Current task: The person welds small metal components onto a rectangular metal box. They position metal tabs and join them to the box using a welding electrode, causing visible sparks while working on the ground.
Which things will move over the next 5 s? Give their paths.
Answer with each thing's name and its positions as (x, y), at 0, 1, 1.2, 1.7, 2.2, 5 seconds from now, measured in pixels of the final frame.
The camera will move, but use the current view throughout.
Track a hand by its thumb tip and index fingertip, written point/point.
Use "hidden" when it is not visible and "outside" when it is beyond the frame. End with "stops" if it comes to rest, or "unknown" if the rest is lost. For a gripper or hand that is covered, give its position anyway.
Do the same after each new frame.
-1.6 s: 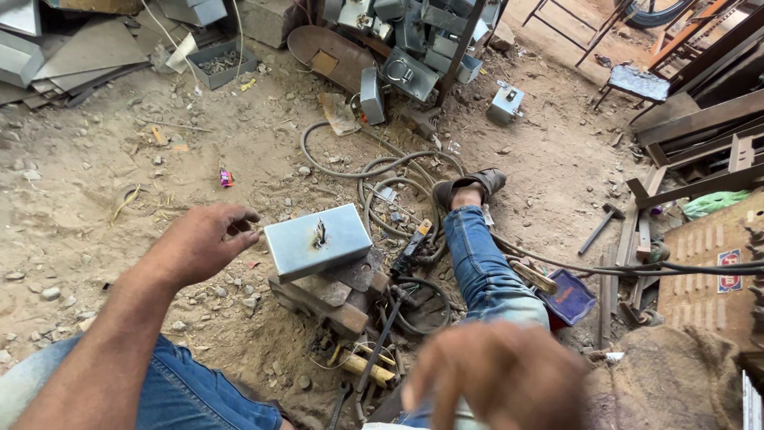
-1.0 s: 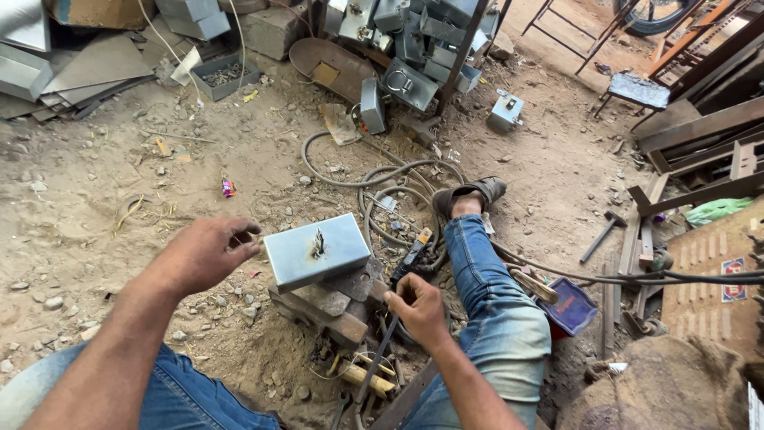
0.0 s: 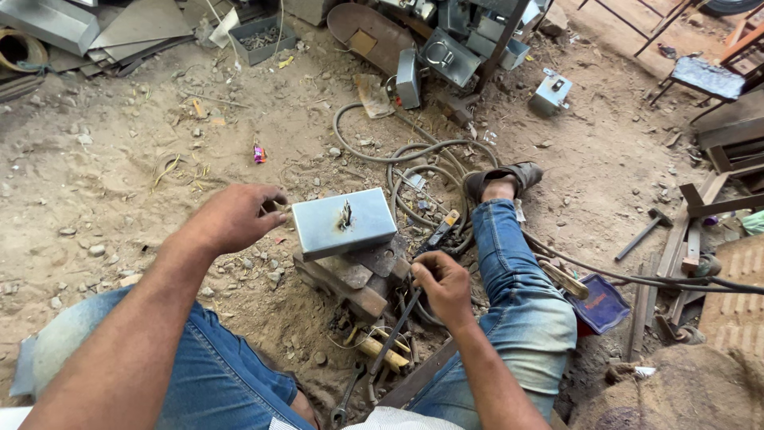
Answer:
yellow and black welding electrode holder with rod: (438, 235) (434, 240) (436, 239) (454, 211) (505, 248) (462, 265)
left hand: (286, 218)/(283, 206) (282, 230)/(282, 209) (282, 232)/(282, 213) (279, 239)/(275, 218) (271, 227)/(269, 207) unknown
right hand: (414, 265)/(415, 264) (438, 232)/(435, 240) (432, 235)/(429, 243) (458, 213)/(455, 213) (518, 247)/(501, 231) (503, 252)/(468, 253)

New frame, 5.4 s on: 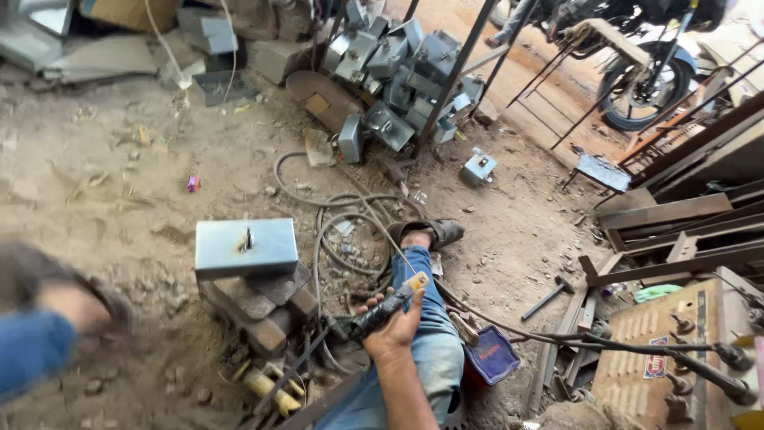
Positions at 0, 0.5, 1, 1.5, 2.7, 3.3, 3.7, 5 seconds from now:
yellow and black welding electrode holder with rod: (389, 307) (411, 286) (399, 288) (386, 288) (386, 277) (383, 280) stops
small metal tab with a hole: hidden (212, 284) (232, 283) (238, 307) (236, 316) (230, 314) (230, 313) (232, 307)
left hand: (99, 309)/(126, 300) (222, 280)/(225, 277) (220, 288)/(231, 274) (226, 294)/(231, 293) (232, 317)/(233, 305) (224, 316)/(227, 312) (221, 315)/(225, 310) (227, 314)/(232, 315)
right hand: (427, 283)/(393, 284) (448, 280)/(409, 276) (430, 279)/(395, 274) (417, 279)/(388, 274) (410, 274)/(382, 268) (406, 274)/(380, 268) (401, 274)/(376, 269) (398, 273)/(376, 271)

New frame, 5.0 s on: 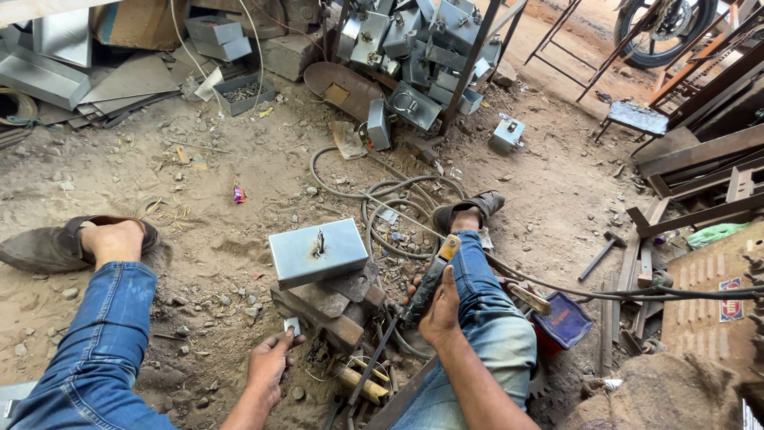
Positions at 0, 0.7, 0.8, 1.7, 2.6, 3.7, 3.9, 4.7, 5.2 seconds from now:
yellow and black welding electrode holder with rod: (433, 276) (432, 276) (432, 276) (434, 275) (433, 273) (418, 296) (386, 310) (367, 318) (378, 323)
small metal tab with a hole: (291, 326) (290, 325) (290, 325) (293, 324) (285, 282) (292, 276) (297, 280) (290, 276) (286, 281)
left hand: (289, 334)/(293, 334) (288, 335)/(292, 333) (288, 335)/(292, 334) (288, 333)/(294, 335) (286, 291)/(293, 293) (291, 287)/(296, 290) (293, 288)/(299, 295) (290, 287)/(297, 294) (282, 289)/(289, 288)
right hand: (451, 266)/(426, 266) (452, 266)/(427, 267) (452, 266)/(427, 267) (456, 265)/(428, 265) (451, 267)/(424, 264) (394, 328)/(409, 291) (364, 340)/(383, 310) (343, 353)/(367, 322) (349, 354)/(364, 310)

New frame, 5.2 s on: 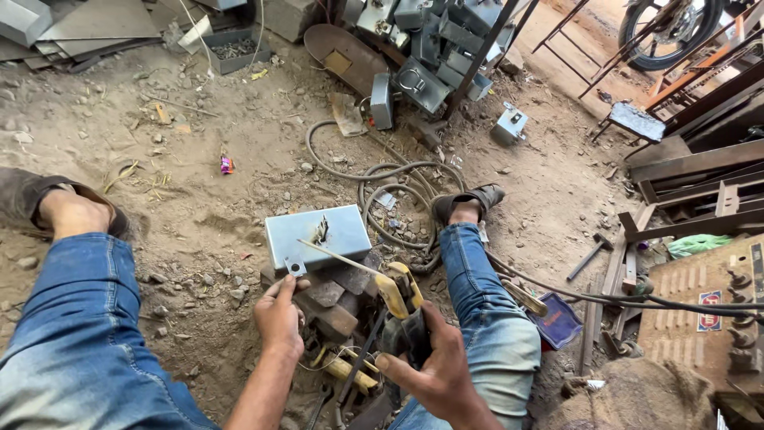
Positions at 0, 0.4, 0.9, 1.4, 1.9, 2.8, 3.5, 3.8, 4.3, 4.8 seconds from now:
yellow and black welding electrode holder with rod: (409, 325) (444, 321) (504, 317) (437, 311) (425, 322) (422, 322) (423, 320) stops
right hand: (380, 358)/(392, 310) (429, 361)/(431, 317) (527, 338)/(476, 307) (420, 341)/(425, 312) (402, 352)/(415, 307) (402, 352)/(412, 312) (404, 349)/(414, 308) stops

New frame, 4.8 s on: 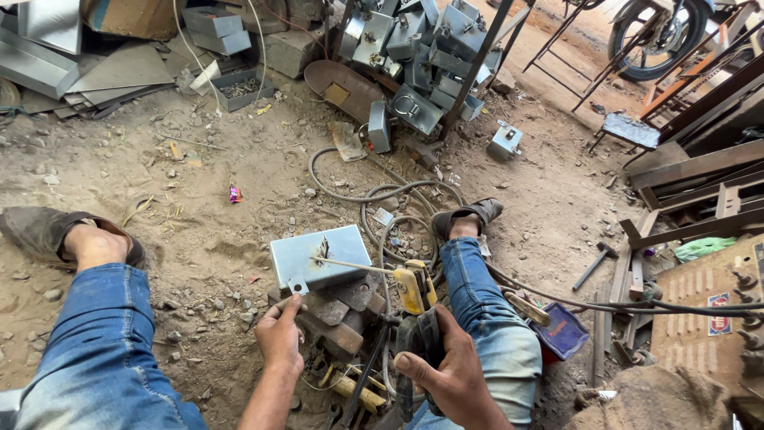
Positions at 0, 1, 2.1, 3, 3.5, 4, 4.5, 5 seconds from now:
yellow and black welding electrode holder with rod: (418, 326) (419, 327) (419, 329) (420, 327) (414, 334) (415, 329) (402, 328) (397, 330)
right hand: (398, 354)/(410, 315) (399, 355)/(410, 314) (397, 355)/(409, 321) (393, 356)/(413, 326) (388, 364)/(406, 323) (390, 357)/(410, 315) (377, 358)/(397, 327) (370, 362)/(391, 332)

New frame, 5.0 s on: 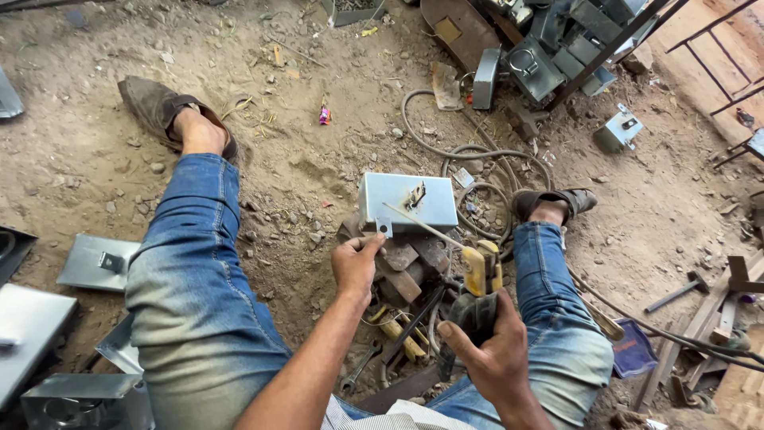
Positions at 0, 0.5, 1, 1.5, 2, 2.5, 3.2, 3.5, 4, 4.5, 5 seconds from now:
yellow and black welding electrode holder with rod: (476, 303) (476, 310) (514, 296) (549, 249) (502, 306) (495, 306) (492, 305) stops
small metal tab with a hole: (383, 227) (383, 227) (361, 238) (304, 134) (341, 268) (344, 281) (341, 286) (342, 284) (341, 286) (344, 282) (346, 282)
left hand: (381, 240)/(382, 247) (379, 238)/(379, 246) (352, 248)/(355, 251) (297, 151)/(301, 164) (338, 275)/(343, 280) (336, 288)/(342, 291) (337, 290)/(340, 295) (337, 292)/(339, 295) (340, 291)/(340, 294) stops
right hand: (443, 325)/(467, 302) (448, 331)/(472, 305) (504, 304)/(502, 283) (581, 234)/(541, 221) (544, 306)/(499, 279) (515, 313)/(485, 280) (510, 305)/(484, 279) stops

